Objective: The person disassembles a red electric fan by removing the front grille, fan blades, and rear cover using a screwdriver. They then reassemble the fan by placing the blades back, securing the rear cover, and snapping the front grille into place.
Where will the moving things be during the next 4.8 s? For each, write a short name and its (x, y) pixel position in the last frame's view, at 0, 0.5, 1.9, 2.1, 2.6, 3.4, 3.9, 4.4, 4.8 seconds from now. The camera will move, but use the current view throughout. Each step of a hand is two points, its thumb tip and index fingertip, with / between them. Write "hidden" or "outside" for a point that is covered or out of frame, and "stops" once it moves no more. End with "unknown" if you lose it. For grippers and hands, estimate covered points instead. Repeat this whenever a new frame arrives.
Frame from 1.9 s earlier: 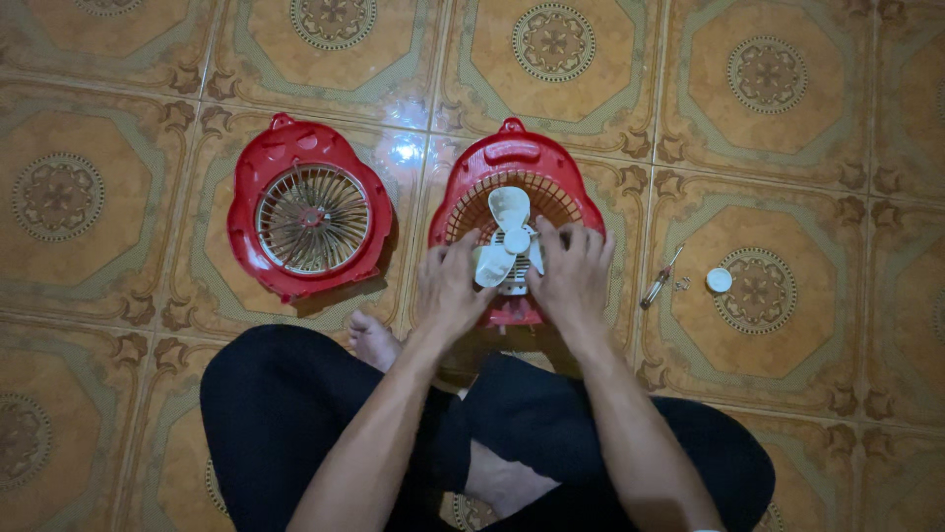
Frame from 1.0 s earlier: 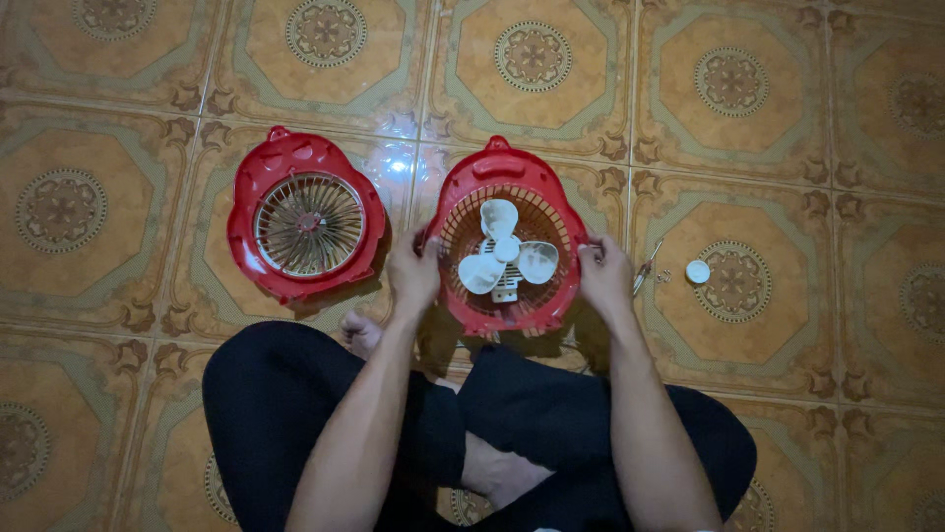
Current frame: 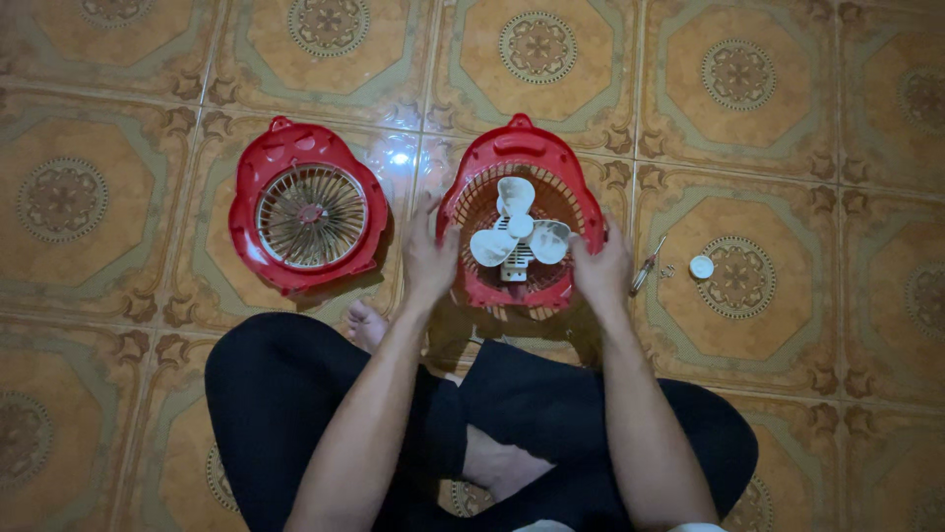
red fan body with white blades: (520, 222) (538, 239) stops
red bird-face front cover with white grille: (309, 208) (309, 208) (316, 214) (336, 193) (467, 199) (538, 218) stops
left hand: (453, 228)/(436, 195) (302, 226)/(269, 177) (300, 216)/(284, 217) (342, 223)/(309, 214) (423, 211)/(389, 200) (472, 234)/(448, 198) stops
right hand: (573, 234)/(608, 210) (440, 266)/(445, 217) (313, 283)/(309, 246) (359, 286)/(358, 258) (525, 252)/(530, 240) (608, 260)/(601, 261) (591, 266)/(599, 251) (587, 267)/(602, 245) (583, 268)/(605, 238)

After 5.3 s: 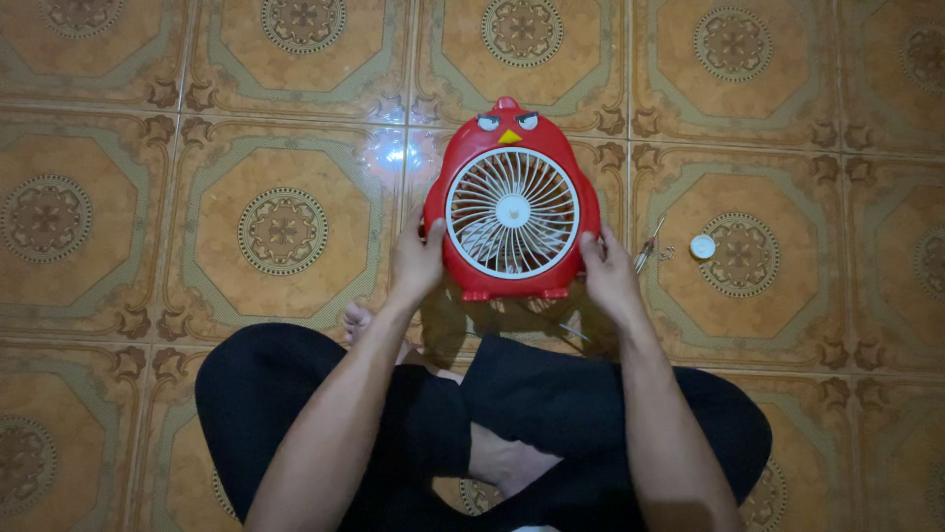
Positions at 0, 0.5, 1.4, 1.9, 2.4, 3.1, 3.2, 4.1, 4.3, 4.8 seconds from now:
red fan body with white blades: (512, 228) (509, 235) (502, 230) (503, 243) (504, 245) (503, 222) (500, 229) (505, 228) (506, 230) (504, 238)
red bird-face front cover with white grille: (511, 204) (509, 214) (502, 220) (503, 236) (503, 238) (502, 212) (500, 221) (505, 217) (507, 219) (503, 231)
left hand: (441, 221)/(428, 200) (435, 221)/(420, 207) (439, 186)/(431, 202) (476, 150)/(466, 161) (473, 148)/(467, 158) (458, 209)/(427, 185) (457, 213)/(426, 189) (510, 250)/(480, 209) (507, 252)/(479, 209) (436, 214)/(421, 219)
right hand: (585, 232)/(588, 215) (584, 238)/(589, 234) (582, 208)/(586, 215) (542, 146)/(547, 154) (541, 148)/(549, 157) (541, 222)/(566, 184) (537, 222)/(562, 185) (520, 240)/(558, 202) (522, 241)/(557, 203) (578, 219)/(567, 239)

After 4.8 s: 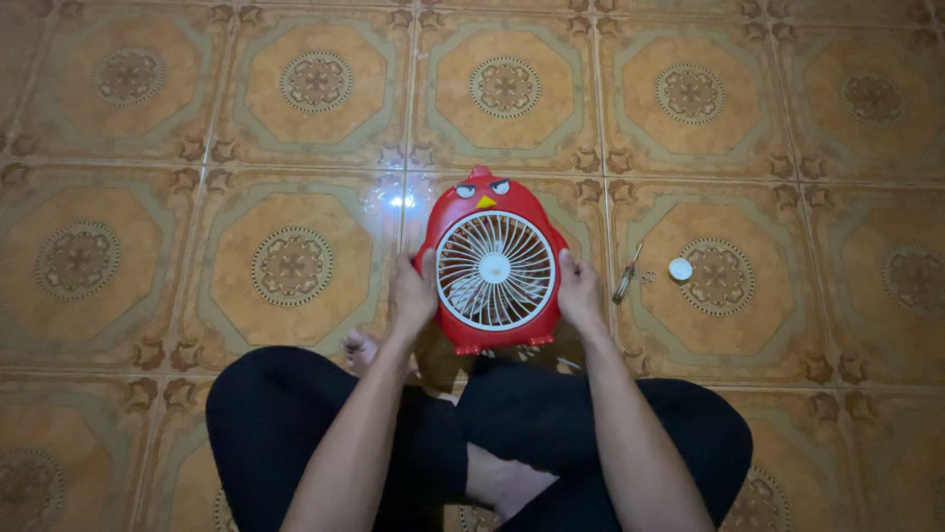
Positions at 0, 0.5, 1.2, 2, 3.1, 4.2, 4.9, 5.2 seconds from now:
red fan body with white blades: (495, 272) (498, 267) (525, 220) (480, 224) (494, 236) (494, 236) (494, 236) (483, 239)
red bird-face front cover with white grille: (493, 265) (497, 260) (489, 222) (426, 246) (439, 252) (439, 252) (439, 252) (422, 263)
tiny metal screw: hidden hidden hidden hidden hidden (660, 279) (585, 266) (465, 265)
left hand: (428, 250)/(414, 255) (433, 254)/(429, 253) (505, 260)/(487, 227) (445, 258)/(444, 244) (619, 289)/(624, 257) (652, 284)/(650, 279) (536, 259)/(532, 244) (405, 247)/(394, 243)
right hand: (565, 250)/(557, 269) (546, 257)/(568, 259) (511, 274)/(556, 253) (472, 303)/(471, 290) (632, 265)/(638, 251) (665, 282)/(668, 278) (587, 264)/(595, 260) (473, 266)/(480, 259)

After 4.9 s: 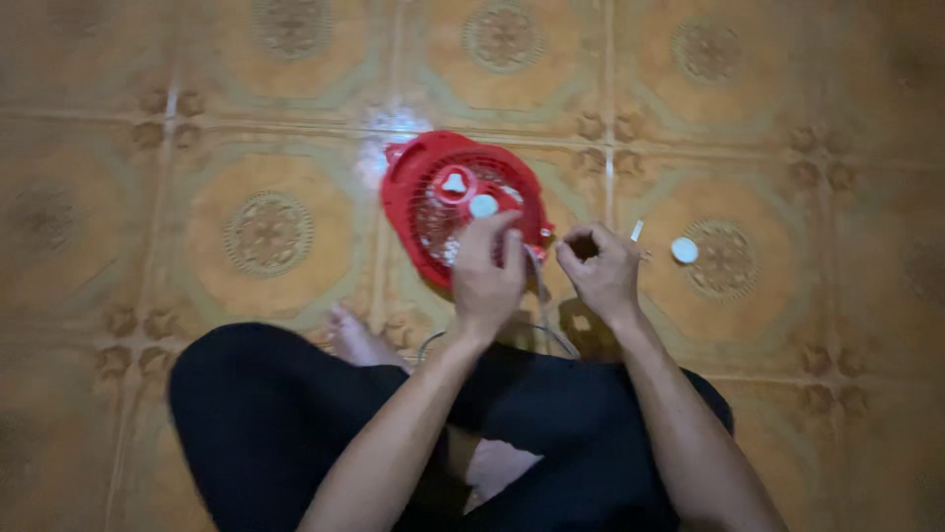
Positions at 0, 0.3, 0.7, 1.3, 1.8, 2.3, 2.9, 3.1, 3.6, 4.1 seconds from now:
red bird-face front cover with white grille: (405, 232) (398, 236) (405, 237) (406, 216) (404, 213) (404, 213) (396, 222) (393, 219) (395, 218) (405, 217)
small screwdriver: (633, 239) (633, 239) (633, 239) (633, 239) (633, 239) (633, 239) (633, 239) (633, 239) (617, 244) (639, 202)
tiny metal screw: (560, 244) (438, 237) (397, 229) (420, 225) (420, 232) (422, 230) hidden hidden hidden hidden
left hand: (510, 233)/(506, 218) (383, 220)/(372, 215) (405, 220)/(404, 204) (429, 235)/(409, 208) (433, 243)/(410, 211) (434, 243)/(414, 210) (409, 232)/(402, 218) (405, 232)/(395, 214) (398, 229)/(391, 209) (413, 230)/(399, 210)
right hand: (562, 242)/(571, 239) (447, 238)/(453, 231) (398, 233)/(405, 225) (425, 229)/(429, 222) (420, 238)/(427, 229) (428, 242)/(424, 228) (603, 221)/(606, 214) (617, 242)/(623, 239) (607, 251)/(621, 249) (639, 203)/(635, 190)

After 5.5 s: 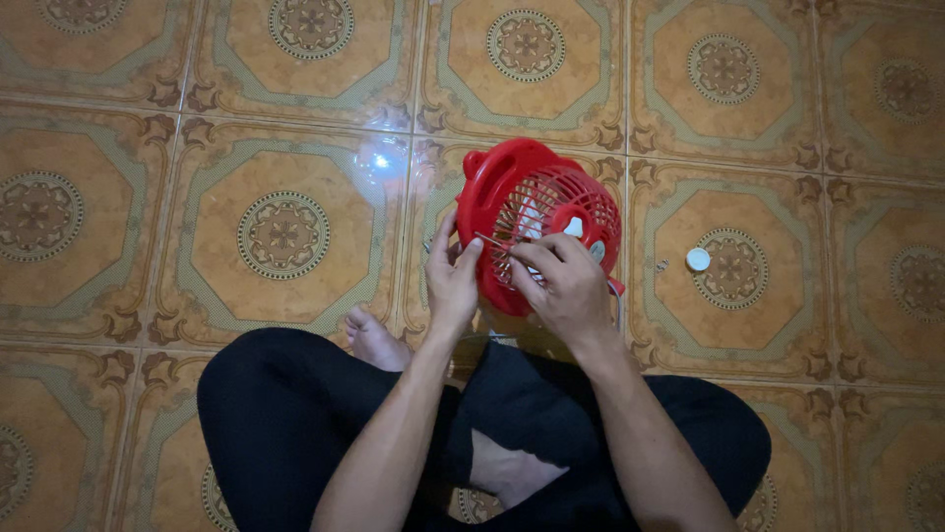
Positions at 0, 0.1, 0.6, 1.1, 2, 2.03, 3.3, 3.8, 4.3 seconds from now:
small screwdriver: (511, 248) (511, 248) (505, 253) (490, 251) stops
right hand: (515, 265)/(517, 249) (514, 267)/(516, 249) (507, 266)/(511, 248) (511, 270)/(496, 240) (510, 259)/(521, 251) (507, 258)/(521, 253) (495, 265)/(517, 259) (493, 259)/(515, 254) (491, 258)/(517, 256)

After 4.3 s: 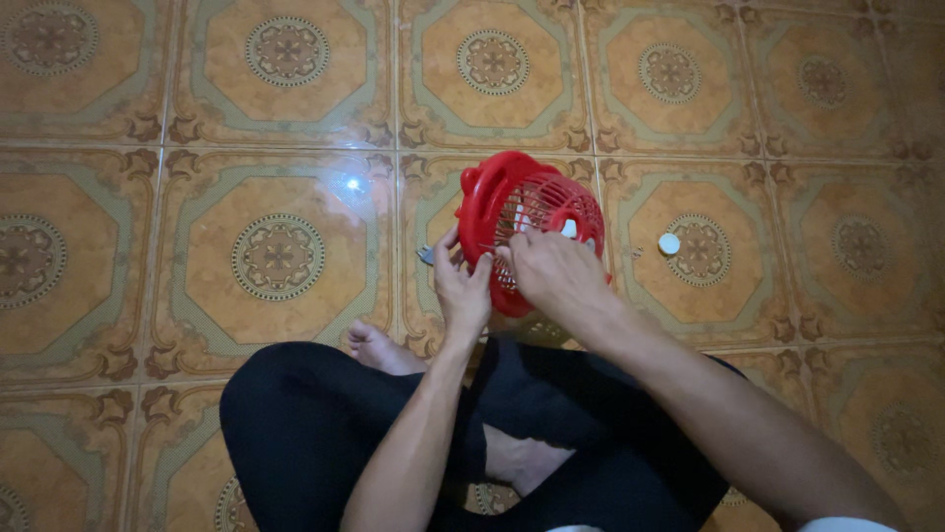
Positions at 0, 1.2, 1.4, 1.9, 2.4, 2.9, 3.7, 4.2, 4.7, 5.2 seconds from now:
red fan body with white blades: (530, 232) (529, 232) (530, 232) (527, 234) (530, 234) (526, 234) (529, 230) (530, 230) (531, 233) (509, 228)
red bird-face front cover with white grille: (468, 226) (467, 227) (468, 228) (465, 229) (468, 229) (464, 229) (468, 225) (468, 226) (468, 227) (440, 229)
small screwdriver: (501, 253) (501, 253) (503, 255) (502, 255) (500, 255) (498, 254) (497, 252) (495, 250) (496, 252) (511, 234)
left hand: (488, 255)/(459, 227) (488, 255)/(459, 229) (488, 255)/(459, 229) (489, 257)/(460, 233) (489, 257)/(460, 232) (487, 257)/(458, 231) (488, 255)/(460, 234) (488, 254)/(459, 229) (489, 256)/(460, 229) (455, 245)/(428, 222)
right hand: (500, 255)/(523, 251) (517, 262)/(520, 250) (507, 261)/(524, 254) (514, 271)/(516, 256) (517, 267)/(513, 249) (501, 260)/(509, 252) (494, 255)/(498, 251) (502, 259)/(510, 258) (492, 254)/(510, 258) (516, 246)/(520, 229)

